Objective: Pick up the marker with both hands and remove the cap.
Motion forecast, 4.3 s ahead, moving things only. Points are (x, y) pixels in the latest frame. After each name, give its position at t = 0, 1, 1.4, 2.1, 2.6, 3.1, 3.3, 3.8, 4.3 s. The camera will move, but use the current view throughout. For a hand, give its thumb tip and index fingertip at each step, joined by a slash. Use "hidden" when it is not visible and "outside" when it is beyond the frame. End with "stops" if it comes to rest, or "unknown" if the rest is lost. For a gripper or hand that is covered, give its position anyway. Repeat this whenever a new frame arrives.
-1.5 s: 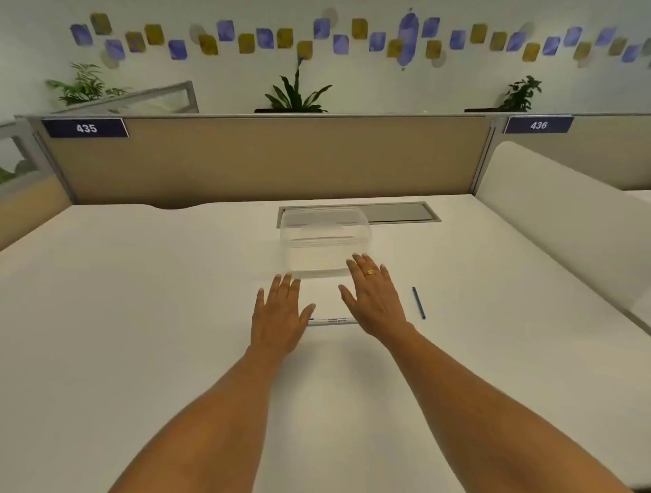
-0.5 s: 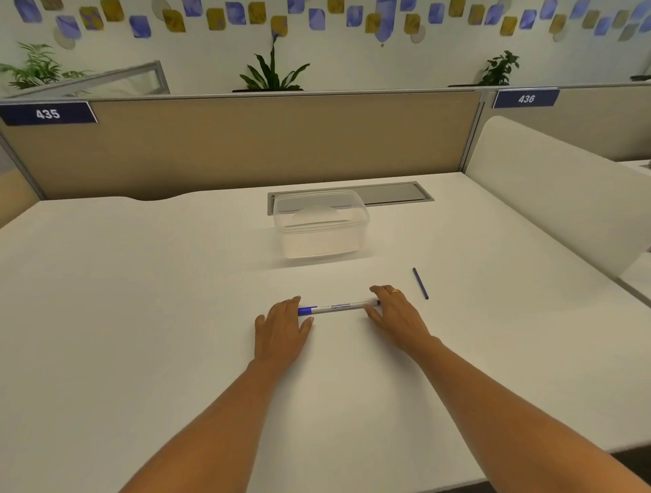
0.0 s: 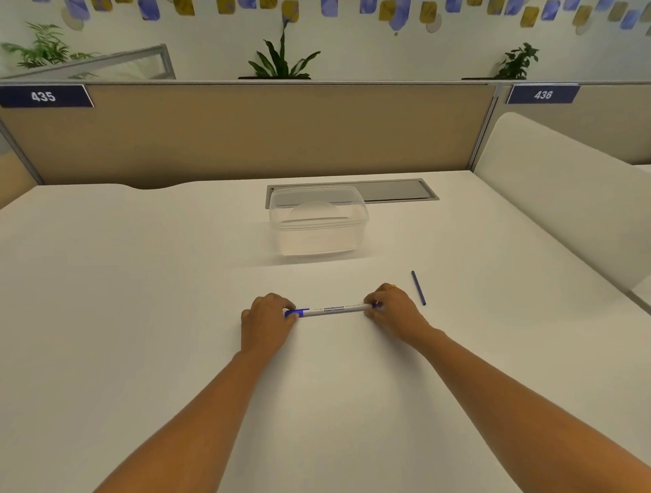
white marker with blue cap: (334, 310) (311, 278) (313, 279) (309, 277) (308, 275) (306, 275) stops
left hand: (293, 308)/(292, 304) (313, 275)/(310, 271) (306, 278)/(265, 264) (334, 271)/(335, 264) (334, 270)/(335, 265) (334, 269)/(333, 264) (333, 272)/(332, 266) (337, 264)/(338, 266) (336, 267)/(332, 267)
right hand: (366, 310)/(364, 304) (345, 283)/(347, 278) (347, 282)/(348, 279) (354, 274)/(348, 267) (355, 264)/(352, 276) (352, 265)/(351, 278) (351, 266)/(350, 280) (350, 267)/(348, 280) (349, 262)/(349, 277)

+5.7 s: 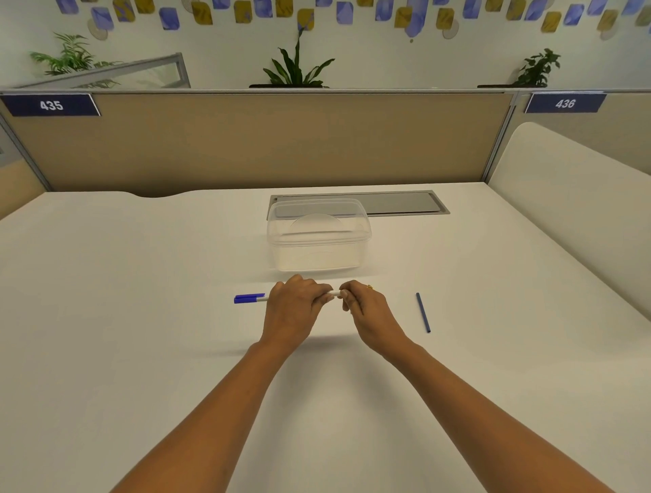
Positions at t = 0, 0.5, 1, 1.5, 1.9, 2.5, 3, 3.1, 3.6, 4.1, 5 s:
left hand: (329, 285)/(330, 284) (326, 289)/(325, 289) (329, 288)/(329, 290) (327, 289)/(327, 288) (328, 289)/(327, 289) (327, 290)/(326, 292) (330, 291)/(327, 299) (330, 292)/(329, 297) (332, 291)/(331, 297) (333, 289)/(333, 296) (333, 287)/(334, 292)
right hand: (346, 288)/(337, 299) (345, 292)/(331, 297) (349, 293)/(336, 301) (345, 293)/(332, 294) (345, 293)/(334, 293) (346, 295)/(333, 295) (342, 299)/(337, 315) (343, 300)/(343, 314) (344, 301)/(349, 309) stops

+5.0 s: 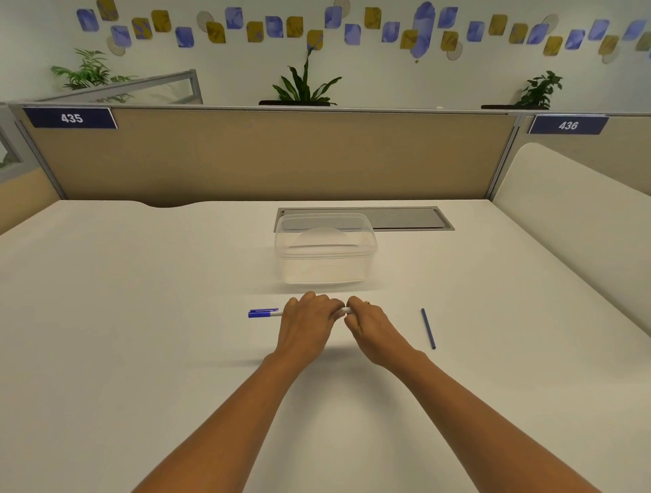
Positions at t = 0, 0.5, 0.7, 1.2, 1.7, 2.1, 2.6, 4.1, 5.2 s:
right hand: (349, 310)/(353, 321) (347, 312)/(353, 326) (346, 310)/(353, 324) (347, 310)/(351, 323) (349, 310)/(339, 322) (350, 314)/(337, 315) (348, 309)/(338, 309) (348, 310)/(357, 322) (348, 312)/(336, 311)

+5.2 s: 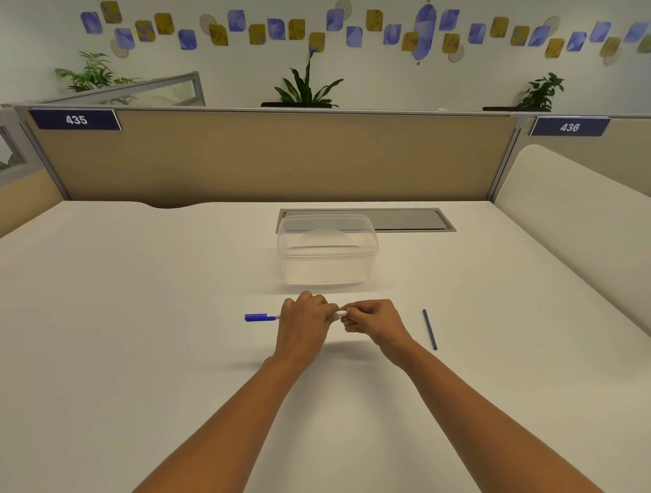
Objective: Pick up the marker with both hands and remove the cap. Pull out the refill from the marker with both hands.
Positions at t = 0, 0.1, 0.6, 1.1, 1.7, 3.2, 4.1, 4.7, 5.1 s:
white marker with blue cap: (300, 315) (299, 315) (297, 316) (300, 311) (297, 314) (368, 309) stops
left hand: (334, 305)/(335, 308) (335, 306)/(335, 307) (334, 306)/(333, 303) (336, 299)/(336, 304) (333, 297)/(333, 297) (316, 315)/(323, 325) (316, 311)/(315, 323) stops
right hand: (349, 312)/(337, 311) (349, 312)/(336, 311) (342, 301)/(343, 323) (346, 295)/(347, 316) (340, 295)/(337, 310) (330, 307)/(334, 305) (325, 302)/(333, 304) stops

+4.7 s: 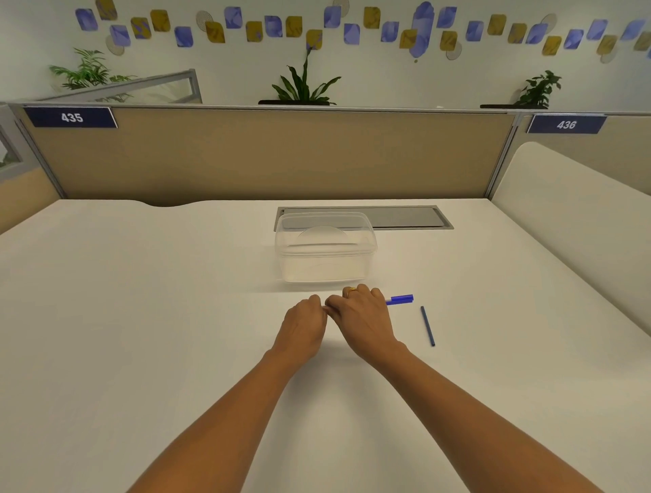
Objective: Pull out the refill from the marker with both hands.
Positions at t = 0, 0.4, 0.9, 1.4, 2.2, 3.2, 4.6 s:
white marker with blue cap: (364, 304) (366, 303) (366, 318) (365, 312) (362, 305) (364, 301) (304, 302)
left hand: (315, 306)/(315, 318) (312, 309)/(317, 317) (311, 314)/(316, 321) (309, 314)/(316, 318) (310, 306)/(311, 311) (310, 307)/(315, 311) (322, 288)/(328, 279)
right hand: (326, 297)/(333, 304) (326, 297)/(333, 300) (323, 304)/(326, 304) (326, 306)/(330, 308) (331, 301)/(321, 304) (326, 293)/(322, 296) (344, 275)/(341, 281)

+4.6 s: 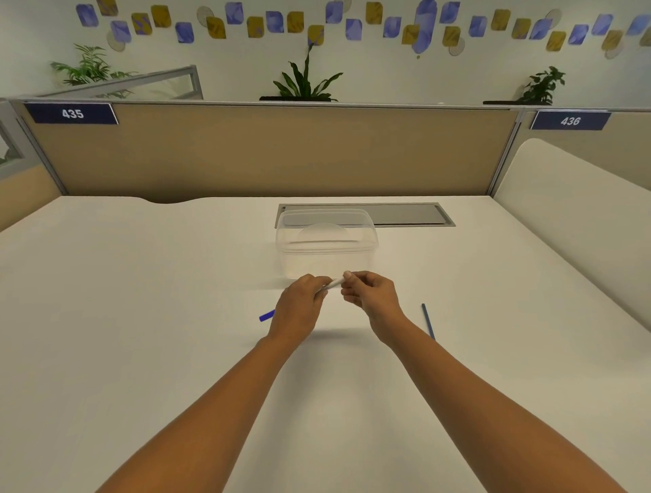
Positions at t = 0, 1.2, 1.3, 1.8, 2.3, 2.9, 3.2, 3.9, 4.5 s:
white marker with blue cap: (304, 299) (296, 307) (294, 310) (291, 309) (296, 309) (291, 311) stops
left hand: (323, 285)/(329, 276) (333, 289)/(325, 293) (333, 291)/(322, 296) (335, 297)/(324, 303) (336, 296)/(329, 301) (326, 305)/(320, 314) (325, 307)/(325, 309) (323, 306)/(323, 313) (318, 305)/(320, 310)
right hand: (345, 272)/(342, 278) (341, 286)/(340, 292) (339, 289)/(337, 296) (345, 302)/(332, 302) (341, 304)/(338, 308) (333, 309)/(339, 323) (335, 312)/(334, 326) (336, 312)/(341, 325) (334, 308)/(341, 322)

